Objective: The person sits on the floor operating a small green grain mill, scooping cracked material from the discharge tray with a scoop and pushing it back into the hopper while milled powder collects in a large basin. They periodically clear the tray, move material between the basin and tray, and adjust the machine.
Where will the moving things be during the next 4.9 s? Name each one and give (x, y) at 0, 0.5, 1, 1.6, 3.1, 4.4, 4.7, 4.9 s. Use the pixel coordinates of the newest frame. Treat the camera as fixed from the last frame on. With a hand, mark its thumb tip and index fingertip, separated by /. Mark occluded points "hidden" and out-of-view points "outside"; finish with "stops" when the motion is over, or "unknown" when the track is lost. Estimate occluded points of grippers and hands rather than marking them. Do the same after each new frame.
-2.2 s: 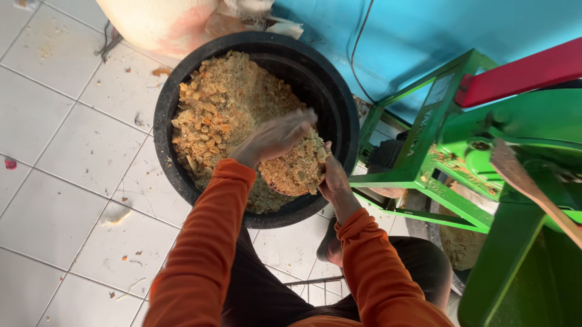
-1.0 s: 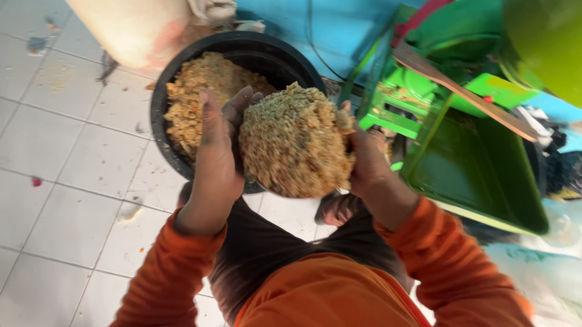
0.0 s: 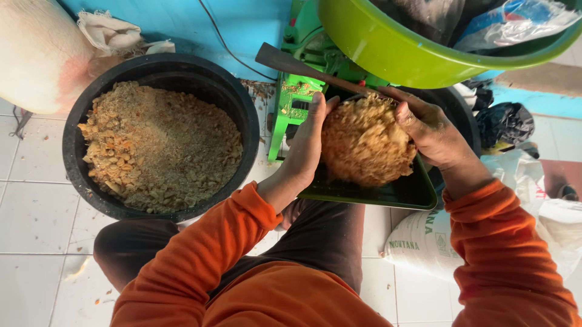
dark bowl scoop with red inside: (373, 136) (369, 131) (403, 127) (400, 129) (418, 123) (223, 128) stops
left hand: (313, 99)/(340, 99) (324, 107)/(341, 102) (323, 106)/(335, 99) (337, 129)/(337, 102) (320, 146)/(309, 105) (108, 145)/(140, 146) (182, 139)/(173, 127) (168, 144)/(165, 143)
right hand: (404, 112)/(383, 93) (351, 167)/(375, 114) (386, 179)/(431, 128) (382, 196)/(434, 156) (382, 186)/(440, 133) (152, 194)/(152, 164) (322, 189)/(317, 169) (252, 201)/(249, 193)

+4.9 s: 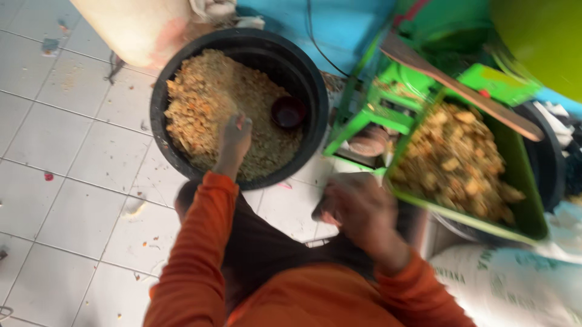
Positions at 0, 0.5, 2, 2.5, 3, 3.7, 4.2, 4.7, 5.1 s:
long wooden spatula: (462, 89) (462, 89) (462, 89) (462, 89) (468, 94) outside outside outside outside
left hand: (252, 115)/(247, 114) (256, 129)/(248, 124) (235, 100)/(244, 107) (264, 125)/(257, 117) (442, 151)/(445, 121) (441, 166)/(442, 127) (440, 170)/(437, 127) (438, 173)/(432, 130) (435, 173)/(427, 133)
right hand: (340, 187)/(341, 177) (244, 85)/(247, 89) (251, 95)/(249, 96) (457, 145)/(459, 134) (511, 138)/(518, 120) outside outside outside outside

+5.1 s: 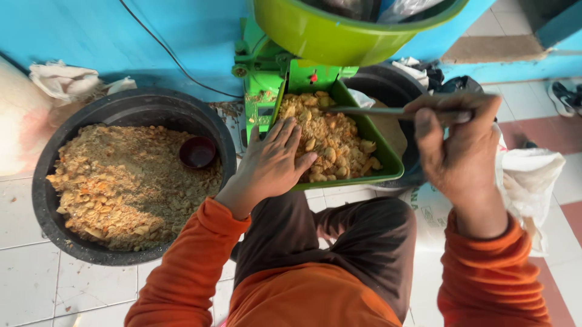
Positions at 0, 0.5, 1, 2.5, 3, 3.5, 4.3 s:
long wooden spatula: (396, 112) (377, 85) (373, 121) (362, 122) (357, 119) (371, 120) (405, 115)
left hand: (311, 156)/(295, 126) (310, 156)/(290, 125) (308, 150)/(293, 120) (297, 136)/(290, 123) (300, 137)/(292, 125) stops
right hand: (419, 110)/(449, 108) (402, 76)/(429, 71) (386, 124)/(411, 118) (381, 140)/(403, 134) (376, 139)/(394, 134) (391, 133)/(413, 125) (441, 121)/(468, 111)

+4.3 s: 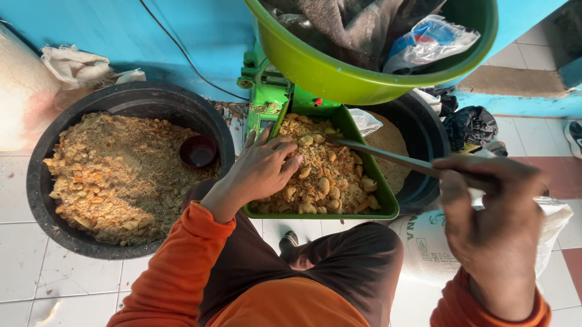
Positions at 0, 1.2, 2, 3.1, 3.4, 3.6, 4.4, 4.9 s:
long wooden spatula: (405, 161) (367, 163) (366, 166) (411, 158) (377, 163) (370, 167) (356, 162) (385, 184)
left hand: (298, 161)/(293, 149) (297, 165)/(291, 148) (297, 165)/(292, 148) (308, 147)/(303, 144) (291, 142)/(292, 146) (290, 136)/(296, 136) (291, 105)/(301, 105) (306, 107)/(313, 107)
right hand: (441, 175)/(472, 170) (389, 193)/(414, 196) (386, 197)/(406, 199) (456, 163)/(492, 144) (405, 186)/(425, 182) (386, 189)/(406, 188) (371, 201)/(385, 197) (412, 219)/(431, 220)

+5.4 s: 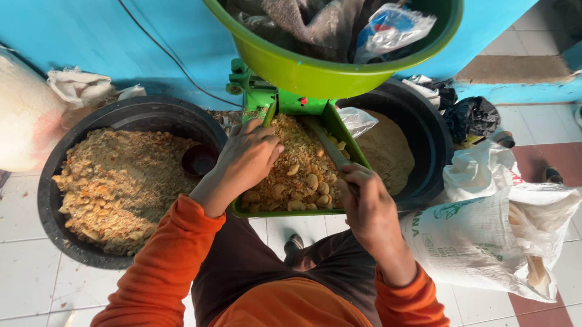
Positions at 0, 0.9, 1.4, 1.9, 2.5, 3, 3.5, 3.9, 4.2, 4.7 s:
long wooden spatula: (335, 153) (345, 156) (343, 163) (371, 171) (328, 156) (357, 165) (338, 156) (336, 152) (334, 161) (329, 156)
left hand: (280, 145)/(272, 146) (285, 128)/(281, 136) (283, 136)/(279, 142) (271, 143)/(271, 142) (263, 145)/(260, 147) (276, 140)/(275, 142) (288, 172)/(292, 154) (291, 178)/(287, 161) stops
right hand: (345, 183)/(354, 178) (366, 185)/(377, 182) (353, 190)/(363, 188) (402, 198)/(415, 196) (337, 185)/(345, 182) (382, 197)/(385, 192) (351, 188)/(351, 178) (348, 182)/(347, 170) (364, 197)/(364, 185) (350, 192)/(349, 178)

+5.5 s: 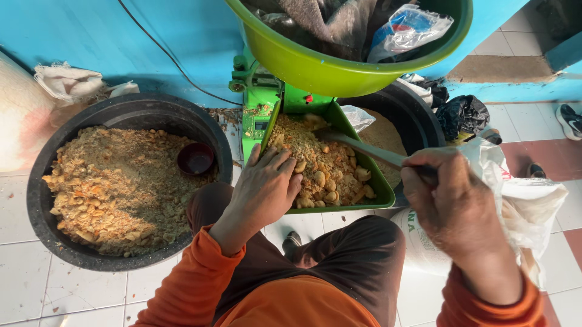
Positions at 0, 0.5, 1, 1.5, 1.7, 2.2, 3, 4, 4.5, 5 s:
long wooden spatula: (377, 153) (355, 155) (364, 162) (329, 157) (335, 150) (382, 162) (362, 161) (336, 152) (390, 153) (344, 159)
right hand: (413, 176)/(430, 164) (374, 183)/(383, 180) (390, 187)/(397, 183) (345, 191)/(348, 183) (348, 183)/(352, 175) (409, 188)/(418, 179) (386, 195)/(397, 193) (346, 181)/(350, 178) (436, 180)/(450, 176) (372, 180)/(388, 175)

